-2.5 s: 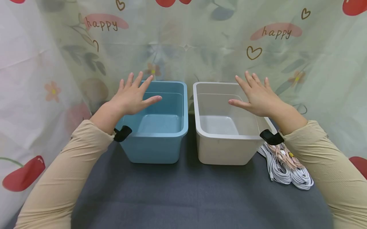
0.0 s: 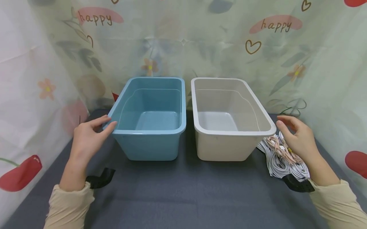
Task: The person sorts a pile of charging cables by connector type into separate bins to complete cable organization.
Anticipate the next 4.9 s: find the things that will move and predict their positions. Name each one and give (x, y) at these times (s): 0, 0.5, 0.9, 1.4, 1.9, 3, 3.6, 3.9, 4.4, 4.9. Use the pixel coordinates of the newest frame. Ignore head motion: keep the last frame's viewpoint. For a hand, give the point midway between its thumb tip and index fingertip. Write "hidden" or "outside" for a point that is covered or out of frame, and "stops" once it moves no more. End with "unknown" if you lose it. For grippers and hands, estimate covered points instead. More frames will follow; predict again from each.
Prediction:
pink coiled cable with yellow tie: (288, 149) (288, 149) (288, 149) (291, 149) (293, 147) (297, 107) (275, 88) (257, 78) (225, 73) (201, 71)
right hand: (275, 119) (279, 133) (287, 141) (295, 150) (296, 149) (302, 111) (278, 93) (260, 83) (229, 75) (207, 73)

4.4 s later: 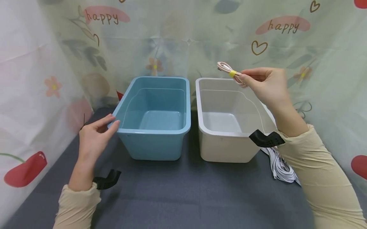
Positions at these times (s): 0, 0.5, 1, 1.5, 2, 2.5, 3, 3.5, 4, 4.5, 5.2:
pink coiled cable with yellow tie: (232, 74) (207, 71) (185, 73) (171, 76) (168, 79) (171, 117) stops
right hand: (235, 76) (212, 74) (191, 75) (177, 77) (173, 80) (176, 81) (169, 77) (174, 74) (199, 87) (230, 102) (279, 121)

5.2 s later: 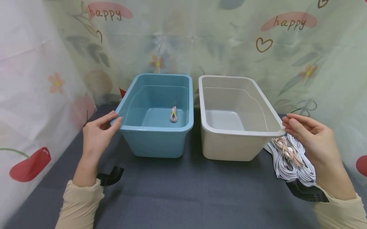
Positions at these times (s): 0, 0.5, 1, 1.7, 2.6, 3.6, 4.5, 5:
small pink coiled cable with white plugs: (295, 156) (295, 156) (295, 156) (295, 155) (301, 141) (300, 113) (261, 87) (217, 75)
right hand: (284, 119) (293, 136) (289, 149) (294, 156) (301, 145) (301, 119) (265, 95) (224, 83)

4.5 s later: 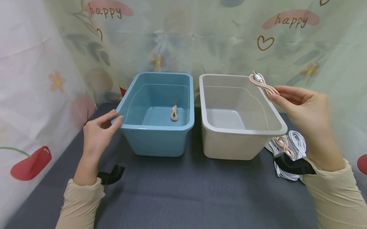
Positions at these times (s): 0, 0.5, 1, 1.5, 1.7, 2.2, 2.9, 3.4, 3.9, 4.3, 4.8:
small pink coiled cable with white plugs: (263, 85) (220, 74) (193, 68) (180, 69) (177, 69) (172, 72) (167, 75) (168, 118) stops
right hand: (266, 93) (225, 81) (198, 76) (183, 75) (179, 75) (173, 75) (169, 77) (167, 80) (171, 76) (178, 72) (188, 78)

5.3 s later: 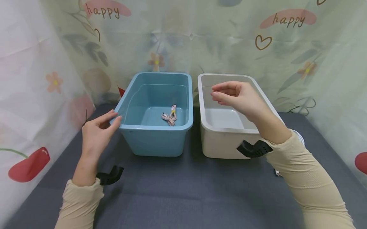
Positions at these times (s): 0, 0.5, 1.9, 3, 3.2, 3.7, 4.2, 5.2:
pink looped cable with white USB plug: (283, 146) (283, 146) (283, 146) (299, 125) (302, 117) (287, 97) (251, 88) (187, 68)
right hand: (211, 94) (246, 110) (286, 147) (302, 133) (306, 125) (291, 109) (259, 100) (197, 76)

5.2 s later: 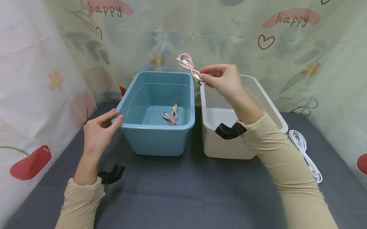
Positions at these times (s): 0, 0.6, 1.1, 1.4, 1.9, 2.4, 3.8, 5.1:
pink looped cable with white USB plug: (189, 67) (174, 65) (172, 67) (170, 71) (168, 73) (166, 81) (169, 112) (169, 112)
left hand: (123, 113) (123, 113) (123, 113) (123, 113) (123, 113) (123, 113) (123, 113) (207, 123)
right hand: (199, 76) (183, 72) (178, 73) (175, 75) (173, 77) (172, 78) (182, 74) (280, 113)

